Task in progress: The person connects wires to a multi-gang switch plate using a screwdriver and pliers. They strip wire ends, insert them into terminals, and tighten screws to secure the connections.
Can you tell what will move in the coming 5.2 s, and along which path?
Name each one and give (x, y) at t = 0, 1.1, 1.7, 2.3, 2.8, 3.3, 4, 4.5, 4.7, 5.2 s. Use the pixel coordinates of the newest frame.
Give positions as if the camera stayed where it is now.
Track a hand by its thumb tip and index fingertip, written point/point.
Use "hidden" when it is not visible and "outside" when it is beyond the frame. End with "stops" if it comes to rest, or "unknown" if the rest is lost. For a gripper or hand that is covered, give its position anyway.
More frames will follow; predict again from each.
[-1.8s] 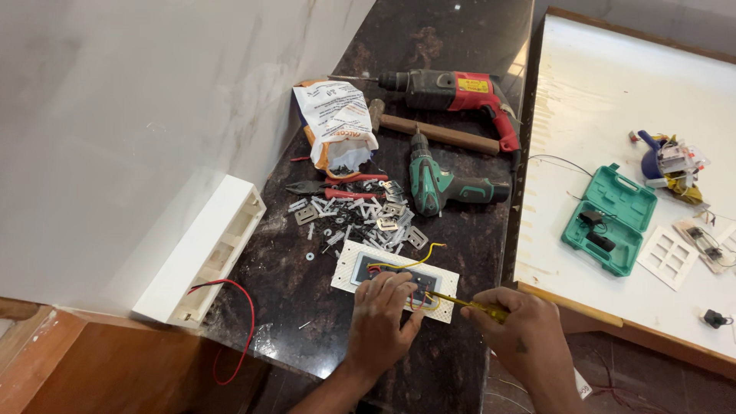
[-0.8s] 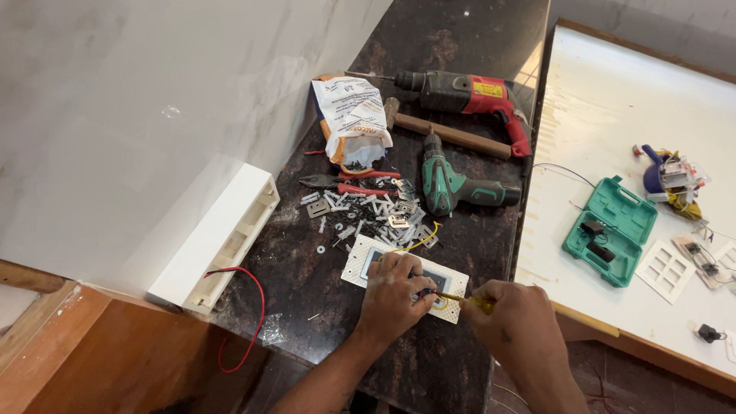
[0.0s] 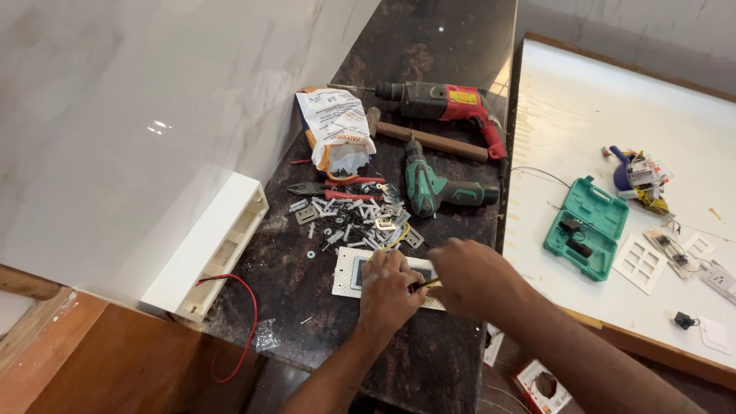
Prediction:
yellow screwdriver: (437, 282) (435, 284) (449, 272) (445, 278) (455, 282) (465, 273) (441, 295) (433, 302) (427, 292) (383, 269)
short yellow jumper wire: hidden hidden (424, 288) (427, 286) (425, 288) (430, 284) (437, 277) (441, 265) (443, 264) hidden
left hand: (426, 292)/(419, 281) (418, 301)/(412, 281) (422, 298)/(402, 261) (425, 297)/(406, 262) (424, 293)/(403, 259) (424, 287)/(402, 266) (404, 317)/(359, 276) (408, 298)/(380, 267) (399, 294)/(390, 281) (401, 292)/(389, 282)
right hand: (439, 294)/(448, 284) (452, 288)/(449, 291) (425, 280)/(435, 287) (431, 280)/(430, 279) (435, 281)/(436, 286) (443, 280)/(440, 279) (455, 312)/(447, 295) (432, 307)/(435, 294) (428, 301)/(428, 289) (399, 287)/(404, 280)

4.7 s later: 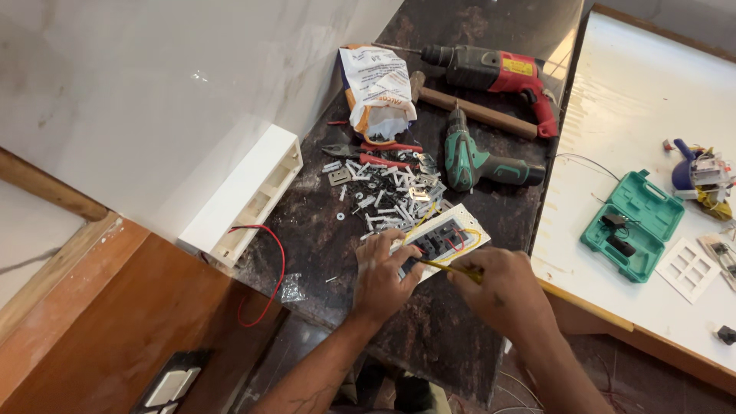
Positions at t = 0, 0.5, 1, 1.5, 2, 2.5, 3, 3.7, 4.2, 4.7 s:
yellow screwdriver: (453, 269) (410, 240) hidden hidden hidden hidden hidden (450, 240) (423, 270) (522, 278)
short yellow jumper wire: (473, 243) hidden hidden hidden hidden hidden hidden (445, 256) (460, 255) (506, 275)
left hand: (424, 268)/(416, 255) (426, 266)/(414, 255) (422, 266)/(419, 257) (422, 264)/(414, 259) (420, 265)/(415, 253) (422, 270)/(414, 256) (417, 273)/(411, 257) (417, 271)/(415, 259) (409, 279)/(406, 258) (411, 282)/(405, 254)
right hand: (453, 277)/(455, 266) (425, 260)/(431, 254) (414, 246)/(414, 248) (411, 244)/(414, 247) (419, 250)/(421, 248) (428, 243)/(428, 243) (426, 259)/(429, 249) (477, 242)/(475, 235) (421, 276)/(421, 266) (520, 282)/(518, 283)

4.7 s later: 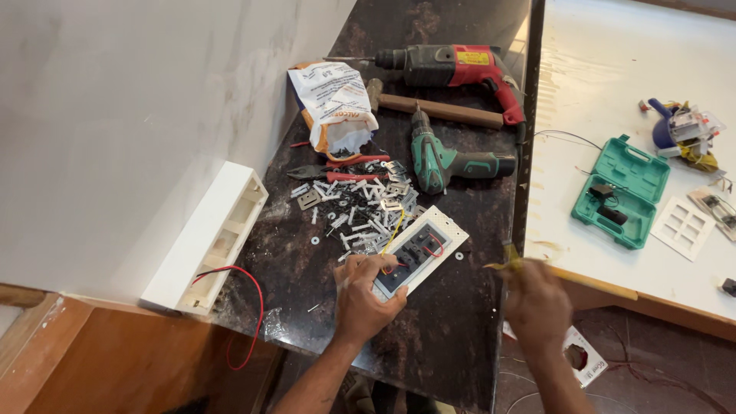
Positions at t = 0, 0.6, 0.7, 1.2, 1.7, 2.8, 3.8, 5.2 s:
white multi-gang switch plate: (412, 258) (411, 256) (412, 257) (414, 259) (408, 263) (340, 279) stops
yellow screwdriver: (514, 267) (459, 255) (458, 245) (468, 218) (465, 234) (423, 241) (421, 258) (432, 267)
red-handled pliers: (335, 171) (335, 171) (335, 171) (335, 171) (335, 171) (335, 171) (335, 171) (341, 140)
long red wire: (261, 304) (261, 304) (261, 304) (261, 304) (258, 290) (262, 296) (266, 294) (262, 284)
left hand: (403, 290)/(393, 262) (404, 288)/(386, 246) (401, 288)/(383, 249) (313, 323)/(304, 314) (225, 346)/(256, 333) (326, 315)/(323, 304) (336, 302)/(332, 288) (338, 285)/(329, 281)
right hand: (512, 272)/(511, 272) (441, 260)/(446, 254) (441, 252)/(447, 247) (441, 233)/(454, 222) (444, 227)/(439, 231) (430, 249)/(430, 236) (434, 259)/(438, 244) (360, 134)/(357, 124)

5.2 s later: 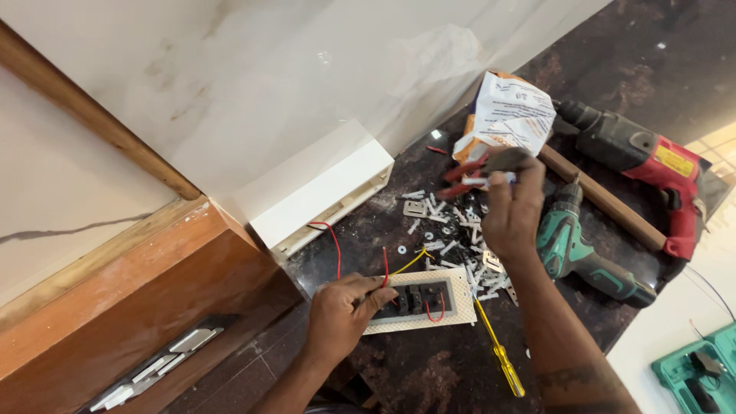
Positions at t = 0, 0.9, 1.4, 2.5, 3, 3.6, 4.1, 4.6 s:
red-handled pliers: (481, 170) (566, 411) outside outside outside outside (444, 364) (387, 336)
long red wire: (339, 262) (341, 294) (341, 294) (341, 294) (341, 294) (341, 294) (341, 294) (342, 284)
left hand: (392, 294)/(385, 284) (294, 357)/(277, 353) outside outside outside (415, 381)/(420, 381) (295, 287)/(316, 289) (296, 308)/(312, 292)
right hand: (500, 174)/(502, 160) (589, 405)/(591, 381) outside outside outside outside (438, 408)/(430, 362) (398, 376)/(381, 346)

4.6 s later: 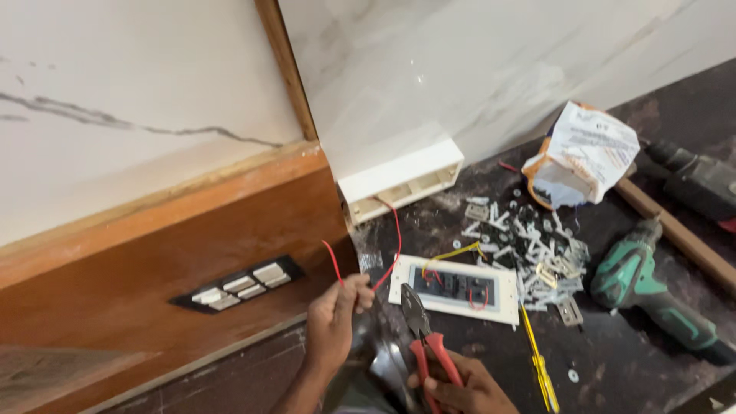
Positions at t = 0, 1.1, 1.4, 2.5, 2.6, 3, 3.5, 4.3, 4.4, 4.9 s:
red-handled pliers: (427, 344) (482, 349) (484, 342) (452, 332) (439, 331) (437, 328) (438, 328) (433, 329) stops
long red wire: (397, 255) (402, 244) (402, 246) (416, 246) (436, 254) stops
left hand: (351, 283)/(367, 276) (426, 285)/(443, 285) (423, 288)/(445, 291) (404, 251)/(409, 252) (404, 252)/(408, 253) (409, 262)/(411, 252) (408, 270)/(410, 262) (408, 276)/(410, 267) stops
right hand: (429, 382)/(418, 352) (471, 379)/(468, 355) (468, 369)/(473, 341) (446, 356)/(436, 339) (436, 360)/(426, 338) (433, 355)/(424, 337) (432, 355)/(421, 337) (425, 354)/(415, 340) (425, 354)/(415, 339) (422, 355)/(415, 354)

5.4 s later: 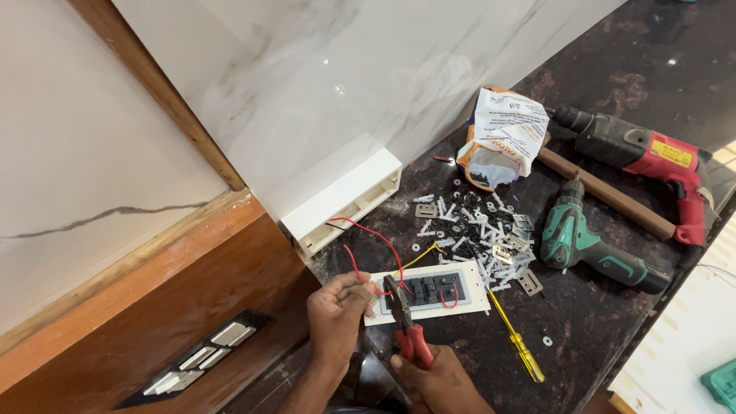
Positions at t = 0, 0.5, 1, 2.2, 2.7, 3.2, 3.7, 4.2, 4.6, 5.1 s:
yellow screwdriver: (515, 337) (515, 337) (515, 337) (515, 337) (515, 337) (515, 337) (509, 327) (456, 327) (466, 355) (469, 357)
red-handled pliers: (408, 330) (444, 347) (462, 334) (470, 333) (464, 334) (480, 349) (452, 352) stops
long red wire: (400, 267) (381, 270) (376, 274) (375, 276) (375, 276) (375, 262) (378, 267) (378, 272) (377, 283) (378, 280)
left hand: (371, 284)/(371, 278) (366, 297)/(382, 293) (408, 296)/(403, 313) (421, 309)/(411, 322) (429, 312)/(408, 327) (397, 284)/(402, 288) (411, 286)/(419, 289) (432, 307)/(434, 313) (425, 319)/(428, 323) (429, 322)/(428, 323)
right hand: (392, 362)/(394, 355) (445, 378)/(441, 385) (438, 367)/(439, 351) (441, 357)/(456, 369) (439, 358)/(440, 367) (456, 385)/(478, 344) (505, 330)/(521, 326) (448, 322)/(448, 301) (440, 324)/(436, 340) (449, 326)/(445, 331)

